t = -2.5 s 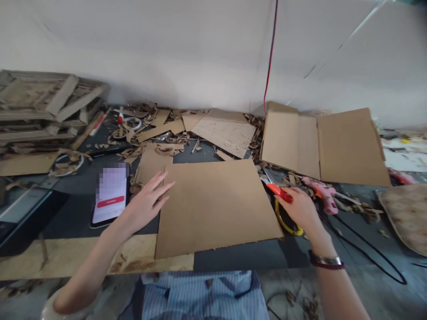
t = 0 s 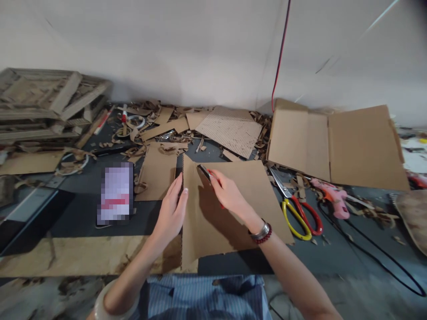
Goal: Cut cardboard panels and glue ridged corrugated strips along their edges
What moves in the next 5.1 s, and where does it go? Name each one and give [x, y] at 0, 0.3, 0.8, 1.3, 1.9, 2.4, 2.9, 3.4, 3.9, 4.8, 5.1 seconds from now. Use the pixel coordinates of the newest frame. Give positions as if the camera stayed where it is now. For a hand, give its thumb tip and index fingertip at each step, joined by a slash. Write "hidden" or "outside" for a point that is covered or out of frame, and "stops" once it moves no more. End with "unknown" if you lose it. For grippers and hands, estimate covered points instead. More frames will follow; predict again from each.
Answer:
large brown cardboard sheet: [234, 213] [242, 204] [246, 203] [247, 204] [249, 205] [250, 205] [252, 204] [251, 205] [252, 203] stops
orange utility knife: [207, 175] [208, 173] [210, 176] [205, 172] [204, 173] [204, 176] [207, 182] [208, 187] [211, 193] [216, 197] [214, 197]
left hand: [187, 189]/[186, 174] [191, 183]/[191, 177] [192, 166]/[189, 156] [196, 162]/[198, 160] [195, 162]/[195, 159] [194, 162]/[194, 158] [195, 163]/[194, 159] [193, 165]/[191, 160] [196, 164]/[195, 160] stops
right hand: [214, 177]/[207, 171] [212, 178]/[206, 169] [216, 183]/[211, 173] [211, 181]/[209, 173] [211, 185]/[209, 174] [211, 188]/[209, 175] [213, 193]/[210, 179] [214, 198]/[212, 183] [220, 207]/[215, 190] stops

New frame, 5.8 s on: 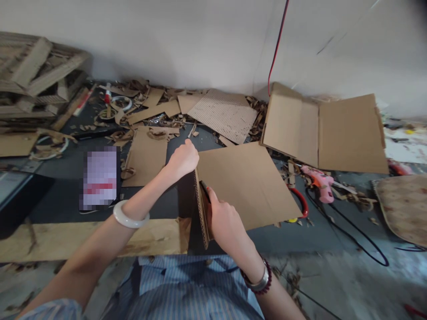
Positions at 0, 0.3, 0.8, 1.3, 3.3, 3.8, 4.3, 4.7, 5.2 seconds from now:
large brown cardboard sheet: [242, 187] [243, 186] [243, 186] [242, 188] [236, 187] [233, 186] [230, 190] stops
orange utility knife: [206, 192] [206, 196] [207, 207] [210, 220] [224, 177] [221, 179] [226, 180] [210, 149] [213, 149]
long cardboard strip: hidden hidden hidden hidden [162, 202] [158, 206] [154, 209] [155, 211] [96, 219]
left hand: [191, 151]/[190, 147] [191, 151]/[190, 147] [193, 150]/[190, 146] [193, 151]/[191, 146] [172, 184]/[170, 172] unknown
right hand: [217, 207]/[209, 189] [218, 215]/[210, 195] [219, 235]/[211, 208] [223, 248]/[213, 221] [230, 190]/[228, 176] [227, 192]/[224, 176] [228, 185]/[224, 174] [216, 155]/[212, 148] [217, 154]/[215, 149]

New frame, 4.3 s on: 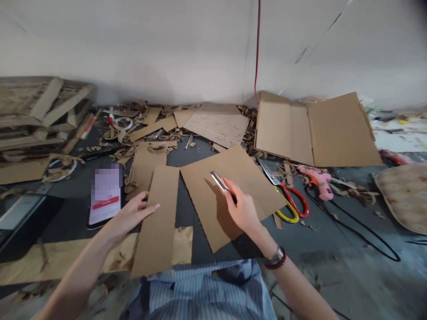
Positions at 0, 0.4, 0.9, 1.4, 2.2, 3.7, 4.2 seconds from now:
large brown cardboard sheet: [228, 196] [226, 196] [227, 198] [227, 195] [225, 209] [215, 225] [218, 231]
orange utility knife: [223, 186] [207, 158] [210, 158] [273, 164] [260, 182] [235, 196] [272, 215]
long cardboard strip: [157, 220] [159, 222] [104, 233] [160, 136] [154, 149] stops
left hand: [164, 202]/[161, 199] [161, 196]/[158, 196] [104, 204]/[101, 205] [172, 142]/[164, 131] [193, 191]/[185, 174] [211, 216]/[204, 189] [222, 185]/[234, 161]
right hand: [226, 190]/[222, 180] [212, 163]/[209, 156] [214, 162]/[212, 157] [264, 170]/[269, 170] [253, 192]/[262, 191] [242, 205]/[237, 201] [261, 219]/[258, 218]

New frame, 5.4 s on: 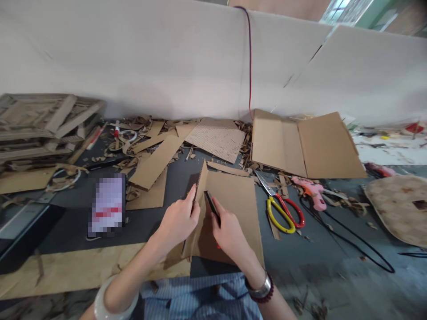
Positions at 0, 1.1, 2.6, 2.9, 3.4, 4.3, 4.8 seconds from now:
large brown cardboard sheet: [230, 212] [233, 212] [233, 212] [235, 214] [233, 213] [228, 192] [231, 191]
orange utility knife: [213, 208] [206, 203] [206, 218] [205, 224] [204, 242] [211, 219] [210, 226]
left hand: [195, 202]/[194, 185] [199, 200]/[199, 181] [198, 199]/[197, 181] [198, 199]/[197, 181] [199, 200]/[198, 182] [197, 187]/[192, 170] [200, 187]/[195, 170]
right hand: [214, 212]/[211, 198] [210, 216]/[210, 201] [209, 244]/[210, 218] [211, 251]/[209, 226] [213, 277]/[208, 243] [217, 231]/[213, 215] [217, 245]/[213, 222]

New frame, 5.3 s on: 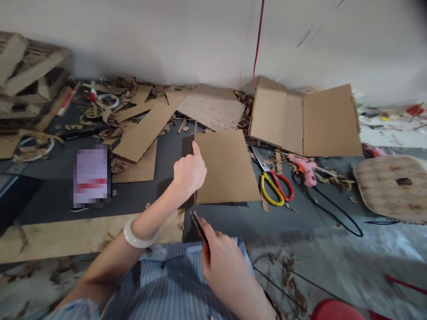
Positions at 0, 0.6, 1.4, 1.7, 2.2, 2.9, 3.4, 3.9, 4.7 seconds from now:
large brown cardboard sheet: [225, 167] [187, 209] [197, 220] [197, 218] [198, 219] [199, 220] [200, 217] [199, 211] [193, 224]
orange utility knife: [199, 228] [230, 197] [214, 185] [224, 182] [237, 182] [258, 182] [284, 178] [258, 173] [240, 169]
short cardboard strip: hidden hidden hidden hidden hidden hidden [205, 170] [199, 161] [127, 94]
left hand: [198, 160]/[193, 143] [192, 157]/[197, 159] [197, 185]/[202, 170] [195, 191]/[199, 171] [195, 190]/[198, 173] [195, 191]/[199, 173] [198, 178]/[198, 169] [194, 160]/[184, 161] [126, 93]/[112, 94]
right hand: [208, 245]/[201, 218] [236, 203]/[227, 191] [219, 186]/[211, 179] [229, 185]/[222, 179] [244, 183]/[235, 179] [260, 184]/[251, 180] [288, 181]/[279, 172] [256, 182]/[259, 168] [237, 179]/[246, 166]

